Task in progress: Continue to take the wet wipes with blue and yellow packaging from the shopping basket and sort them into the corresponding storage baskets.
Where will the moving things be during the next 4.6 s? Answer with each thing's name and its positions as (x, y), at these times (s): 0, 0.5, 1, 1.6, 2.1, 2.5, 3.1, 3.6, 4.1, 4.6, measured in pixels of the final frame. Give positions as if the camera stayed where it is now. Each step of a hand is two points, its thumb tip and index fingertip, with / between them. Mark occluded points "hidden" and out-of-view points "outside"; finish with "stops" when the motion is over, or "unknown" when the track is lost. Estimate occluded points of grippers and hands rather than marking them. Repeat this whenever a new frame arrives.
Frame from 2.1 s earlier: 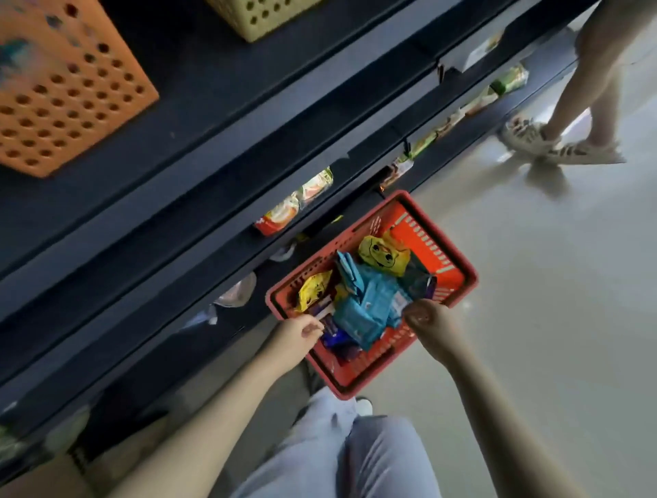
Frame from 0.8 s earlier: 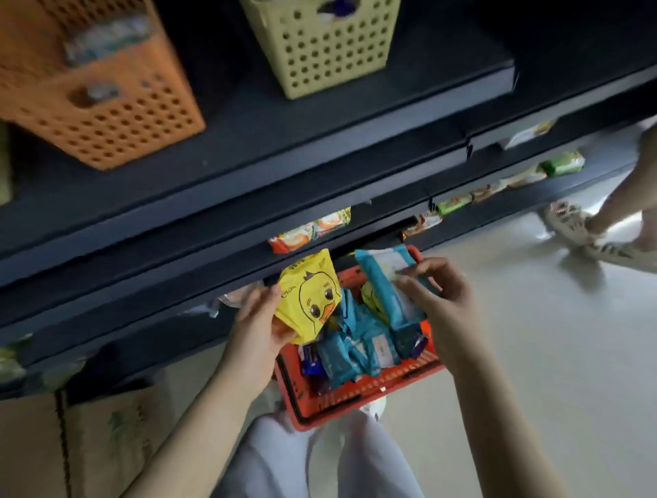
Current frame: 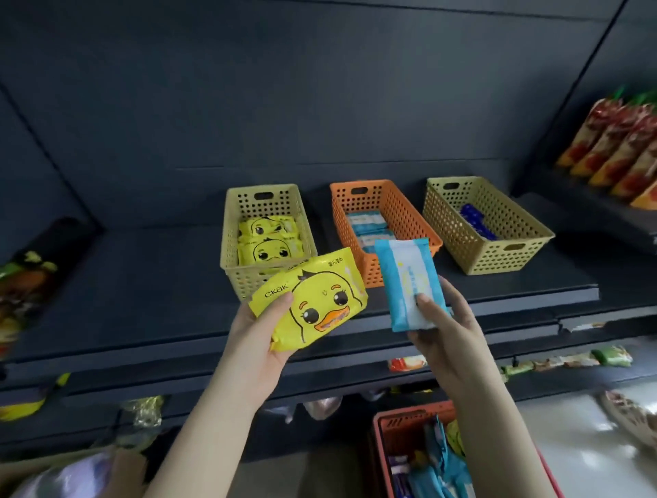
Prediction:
yellow duck wipes pack: (311, 299) (320, 211) (319, 187) (317, 180) (317, 182) (299, 179) (264, 200) (258, 214) (264, 221) (264, 221)
teal wipes pack: (410, 284) (407, 210) (374, 221) (375, 238) stops
left hand: (293, 293)/(286, 274) (303, 199)/(299, 194) (306, 176)/(300, 177) (304, 171)/(303, 174) (290, 165)/(301, 175) (268, 158)/(275, 168) (229, 185)/(226, 181) (231, 192)/(224, 180) (233, 194)/(227, 184) (256, 170)/(258, 168)
right hand: (420, 295)/(425, 277) (422, 201)/(423, 200) (376, 222)/(377, 223) (369, 237)/(373, 243) (360, 237)/(371, 245) (339, 158)/(330, 168) (279, 185)/(290, 185) (268, 206)/(282, 188) (260, 221)/(271, 209) (320, 172)/(318, 168)

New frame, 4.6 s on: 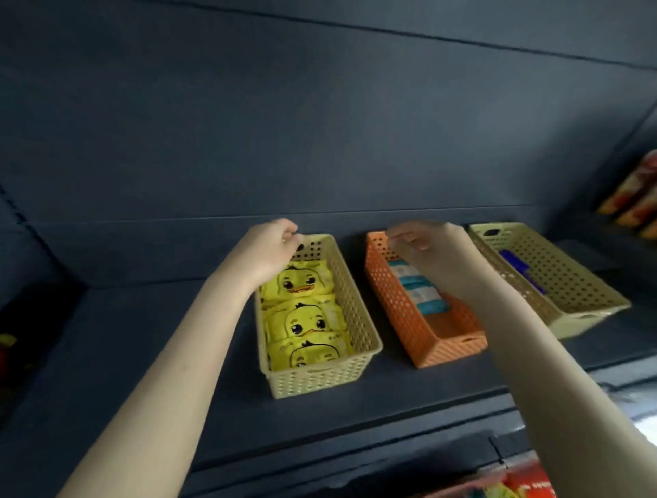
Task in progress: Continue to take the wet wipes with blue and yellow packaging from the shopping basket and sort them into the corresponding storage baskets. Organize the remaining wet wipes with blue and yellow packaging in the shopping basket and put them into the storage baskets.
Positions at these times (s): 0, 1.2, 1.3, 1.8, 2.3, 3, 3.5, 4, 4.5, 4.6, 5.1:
yellow duck wipes pack: hidden outside outside outside outside outside outside (441, 419) (347, 290) (331, 290) (300, 305)
teal wipes pack: hidden outside outside outside outside outside outside (305, 482) (232, 313) (220, 301) (214, 270)
teal wipes pack: hidden hidden hidden outside outside outside outside outside (250, 360) (242, 346) (228, 313)
left hand: (300, 233)/(298, 227) outside outside outside outside outside outside (285, 477)/(280, 450) (220, 316)/(219, 312) (211, 305)/(208, 302) (209, 271)/(212, 272)
right hand: (391, 243)/(385, 237) outside outside outside outside outside outside (458, 396)/(425, 381) (351, 279)/(362, 271) (338, 275)/(357, 269) (321, 298)/(340, 273)

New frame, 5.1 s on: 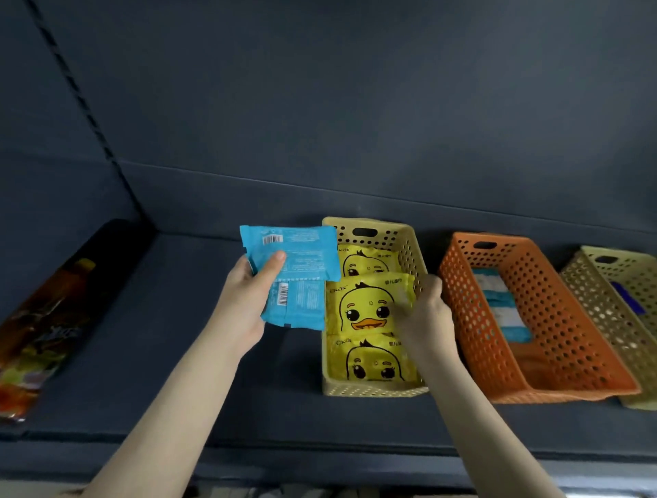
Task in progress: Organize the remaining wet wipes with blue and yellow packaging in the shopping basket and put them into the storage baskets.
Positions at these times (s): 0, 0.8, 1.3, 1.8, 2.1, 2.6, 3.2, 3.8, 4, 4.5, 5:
teal wipes pack: (291, 253) (296, 238) (312, 243) (463, 266) (518, 267) (560, 303) (508, 321) (491, 319) (515, 316) stops
teal wipes pack: (296, 300) (290, 280) (296, 292) (418, 300) (465, 278) (483, 275) (478, 273) (477, 273) (503, 271) (579, 277) (526, 368)
left hand: (284, 252)/(285, 250) (288, 236)/(291, 236) (302, 234)/(304, 235) (411, 243)/(414, 250) (444, 245)/(434, 235) (458, 259)/(448, 248) (454, 254)/(442, 244) (449, 253)/(441, 246) (474, 249)/(471, 236) (505, 265)/(505, 262) (491, 272)/(482, 258)
right hand: (393, 302)/(420, 278) (345, 319)/(351, 280) (389, 248)/(388, 238) (483, 277)/(491, 264) (541, 268)/(556, 273) (554, 284)/(554, 278) (499, 314)/(477, 286) (493, 326)/(475, 298) (521, 287)/(511, 267) (583, 287)/(570, 274) (516, 367)/(498, 346)

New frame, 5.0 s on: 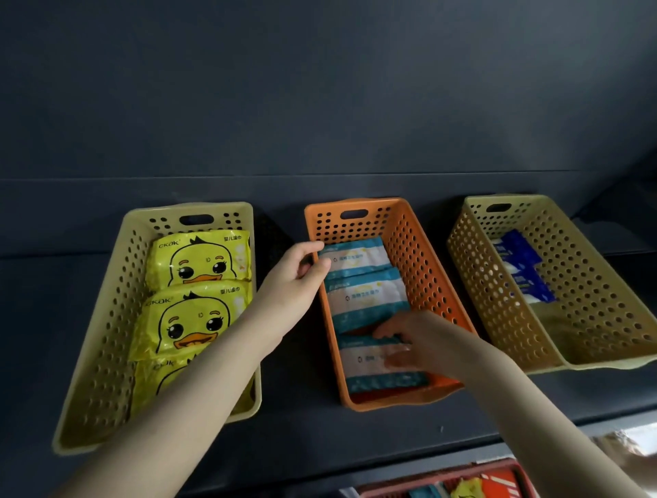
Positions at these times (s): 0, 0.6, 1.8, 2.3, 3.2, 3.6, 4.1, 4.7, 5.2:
left hand: (327, 255)/(326, 237) (330, 260)/(325, 236) (335, 270)/(327, 234) (356, 393)/(372, 389) outside outside outside outside outside
right hand: (381, 358)/(370, 334) (358, 312)/(356, 273) (381, 341)/(364, 325) (530, 476)/(517, 452) outside outside outside outside outside

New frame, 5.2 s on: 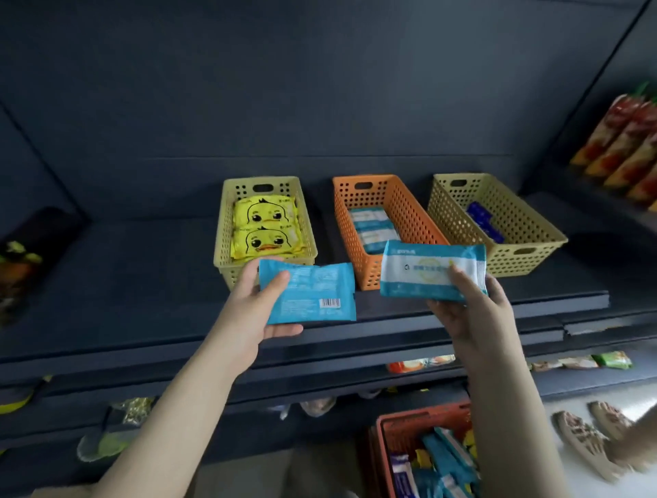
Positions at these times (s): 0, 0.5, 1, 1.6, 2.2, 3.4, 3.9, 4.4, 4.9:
teal wipes pack: (432, 271) (396, 193) (368, 212) stops
teal wipes pack: (307, 292) (321, 192) (315, 182) (366, 187) (377, 231) stops
left hand: (286, 269)/(285, 260) (291, 172)/(300, 178) (284, 168)/(299, 174) (366, 199)/(365, 166) (353, 200)/(338, 178) (393, 368)/(403, 350) outside (416, 488)/(406, 479) (423, 477)/(394, 472)
right hand: (452, 266)/(454, 262) (406, 183)/(408, 185) (375, 202)/(380, 207) (383, 187)/(388, 188) (392, 224)/(402, 211) (500, 409)/(497, 394) outside outside outside/(468, 497)

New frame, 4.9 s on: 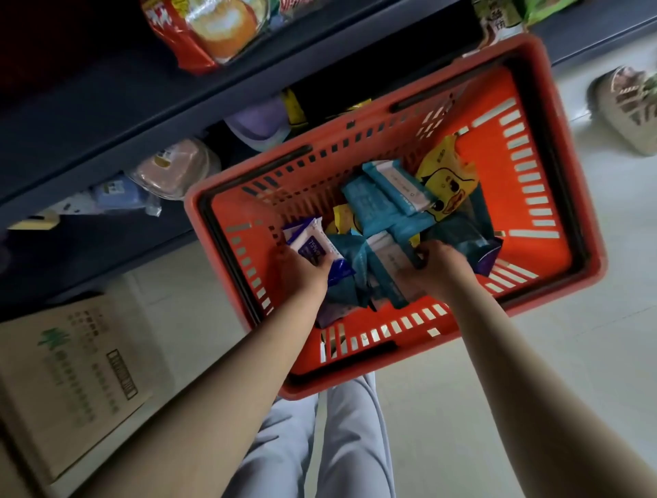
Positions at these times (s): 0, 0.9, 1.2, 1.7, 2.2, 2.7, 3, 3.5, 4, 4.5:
blue-white alcohol wipes pack: (318, 252) (167, 263) hidden hidden hidden hidden hidden hidden hidden hidden
teal wipes pack: (394, 267) (506, 99) hidden hidden hidden hidden hidden hidden outside outside
left hand: (338, 249)/(300, 250) (161, 258)/(168, 236) unknown

